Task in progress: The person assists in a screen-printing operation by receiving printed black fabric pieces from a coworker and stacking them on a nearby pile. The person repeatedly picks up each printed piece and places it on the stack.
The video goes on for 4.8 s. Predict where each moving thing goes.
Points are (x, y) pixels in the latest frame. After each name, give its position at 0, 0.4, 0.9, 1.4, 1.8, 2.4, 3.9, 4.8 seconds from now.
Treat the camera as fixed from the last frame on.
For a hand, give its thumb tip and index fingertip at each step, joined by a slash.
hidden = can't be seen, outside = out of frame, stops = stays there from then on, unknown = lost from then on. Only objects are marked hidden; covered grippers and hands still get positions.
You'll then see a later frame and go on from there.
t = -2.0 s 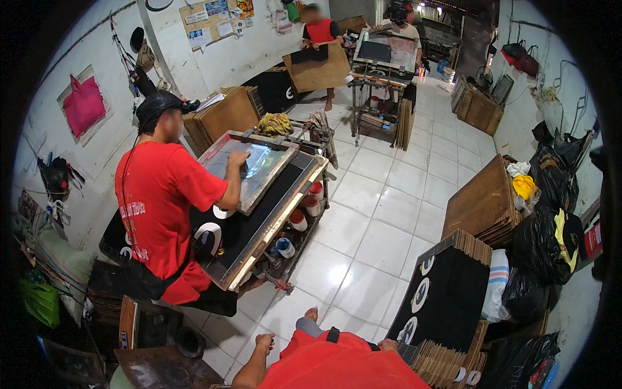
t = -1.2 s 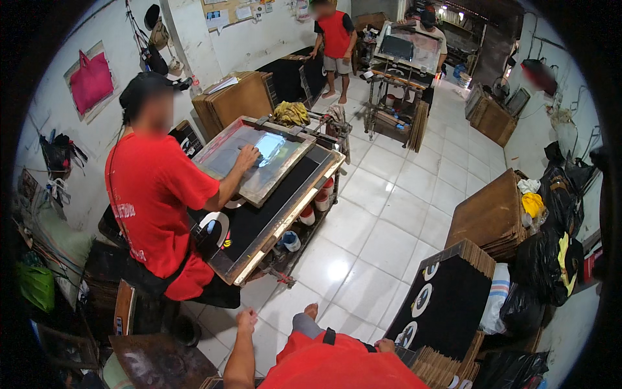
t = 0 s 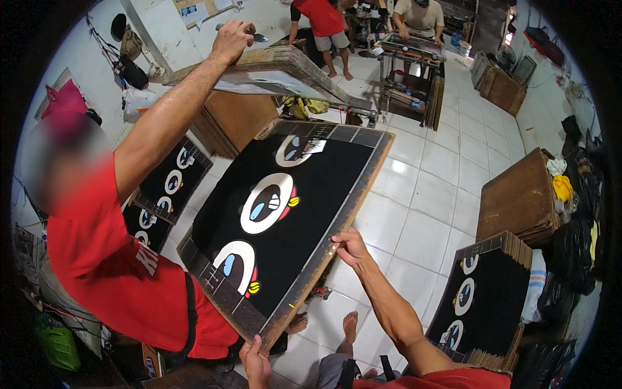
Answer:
board with black cat-print fabric: (277, 214) (286, 232) (241, 210) (210, 249) (201, 275) (182, 277) (264, 343) (292, 351)
left hand: (257, 337)/(259, 333) (159, 260)/(161, 269) (183, 89)/(196, 84) (137, 78)/(150, 88) (112, 73)/(128, 81) (89, 77)/(103, 88) (186, 300)/(185, 297) (186, 295)/(185, 295)
right hand: (335, 238)/(337, 229) (320, 326)/(330, 310) (192, 333)/(194, 325) (193, 331)/(202, 331) (191, 331)/(195, 334) (181, 326)/(188, 326) (257, 358)/(262, 356) (278, 372)/(281, 373)

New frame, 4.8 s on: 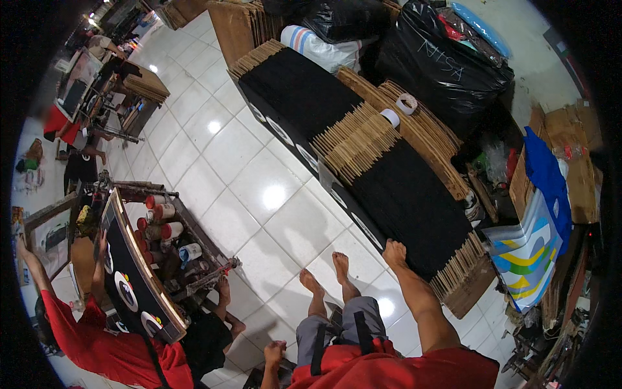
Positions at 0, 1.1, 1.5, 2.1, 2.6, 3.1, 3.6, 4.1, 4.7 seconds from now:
left hand: (284, 342)/(283, 345) (279, 337)/(279, 339) (270, 316)/(270, 318) (253, 305)/(258, 302) (253, 269)/(255, 274) (278, 279)/(283, 284) (256, 269)/(263, 274) (269, 273)/(274, 279) (265, 293)/(269, 297)
right hand: (390, 247)/(391, 245) (394, 244)/(398, 238) (383, 275)/(388, 269) (360, 271)/(364, 277) (339, 179)/(339, 181) (317, 175)/(318, 178) (305, 164)/(306, 164) (314, 175)/(320, 178) (300, 175)/(304, 178)

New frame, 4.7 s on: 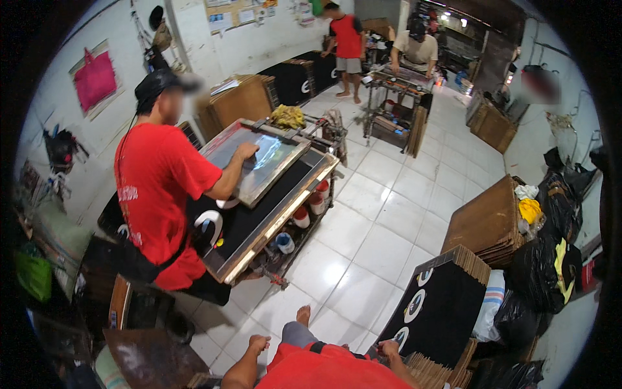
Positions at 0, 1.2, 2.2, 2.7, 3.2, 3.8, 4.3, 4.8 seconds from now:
board with black cat-print fabric: (245, 209) (247, 197) (236, 183) (202, 138) (218, 130) (239, 132) (216, 113) (228, 136)
left hand: (271, 339)/(268, 342) (220, 280)/(219, 284) (171, 198)/(170, 199) (183, 74)/(188, 70) (198, 56)/(202, 63) (202, 54)/(201, 59) (213, 108)/(216, 101) (229, 138)/(233, 134)
right hand: (379, 345)/(377, 349) (305, 274)/(304, 276) (244, 232)/(253, 225) (154, 208)/(160, 202) (169, 186)/(182, 180) (188, 199)/(203, 203) (208, 115)/(220, 105) (236, 156)/(239, 159)

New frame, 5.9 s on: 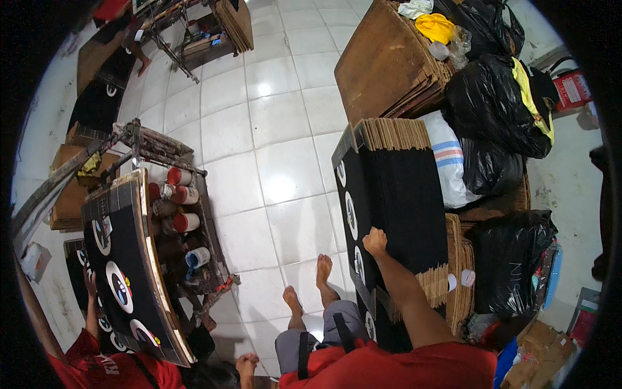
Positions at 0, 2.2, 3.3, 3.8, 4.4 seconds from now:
board with black cat-print fabric: (361, 251) (360, 205) (361, 198) stops
left hand: (254, 355)/(253, 356) (247, 351)/(247, 353) (253, 356)/(257, 356) (279, 349)/(278, 349) (292, 366)/(293, 368)
right hand: (368, 236)/(372, 233) (392, 290)/(395, 285) (379, 318)/(382, 316) (372, 311)/(373, 311) (381, 318)/(383, 318)

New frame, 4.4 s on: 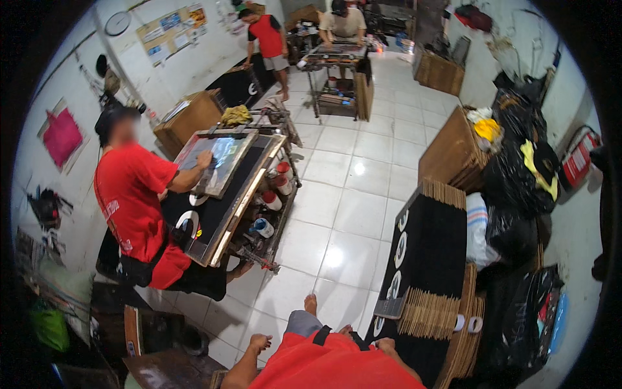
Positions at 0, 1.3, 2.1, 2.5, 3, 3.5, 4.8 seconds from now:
board with black cat-print fabric: (212, 202) (218, 197) (209, 183) (206, 180) (211, 174) (186, 165) (169, 194)
left hand: (272, 337)/(271, 342) (209, 266)/(210, 270) (192, 259)/(193, 264) (194, 255)/(194, 261) (139, 209)/(139, 209) (127, 114)/(128, 107) (157, 196)/(159, 185)
right hand: (376, 344)/(378, 346) (364, 304)/(362, 305) (250, 223)/(257, 219) (233, 188)/(231, 185) (218, 219)/(223, 211) (165, 250)/(170, 242) (157, 208)/(163, 203)

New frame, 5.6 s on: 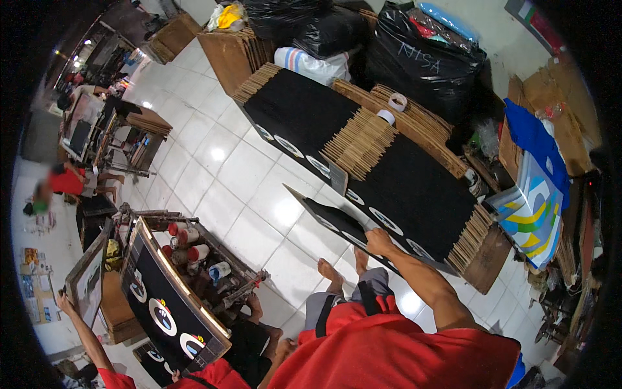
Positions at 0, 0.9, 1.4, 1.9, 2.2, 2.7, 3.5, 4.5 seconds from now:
board with black cat-print fabric: (358, 233) (382, 221) (383, 215) (386, 215) (386, 214) (379, 216) hidden hidden
left hand: (296, 338)/(290, 338) (308, 323)/(307, 325) (309, 323)/(308, 327) (311, 319)/(311, 322) (313, 320)/(312, 323) (301, 309)/(302, 310) (284, 280)/(288, 284) (287, 268)/(293, 273)
right hand: (368, 244)/(370, 239) (400, 236)/(400, 234) (406, 226)/(406, 225) (408, 224)/(409, 223) (407, 223)/(409, 220) (380, 237)/(383, 234) (349, 195)/(351, 196) (328, 177)/(327, 174)

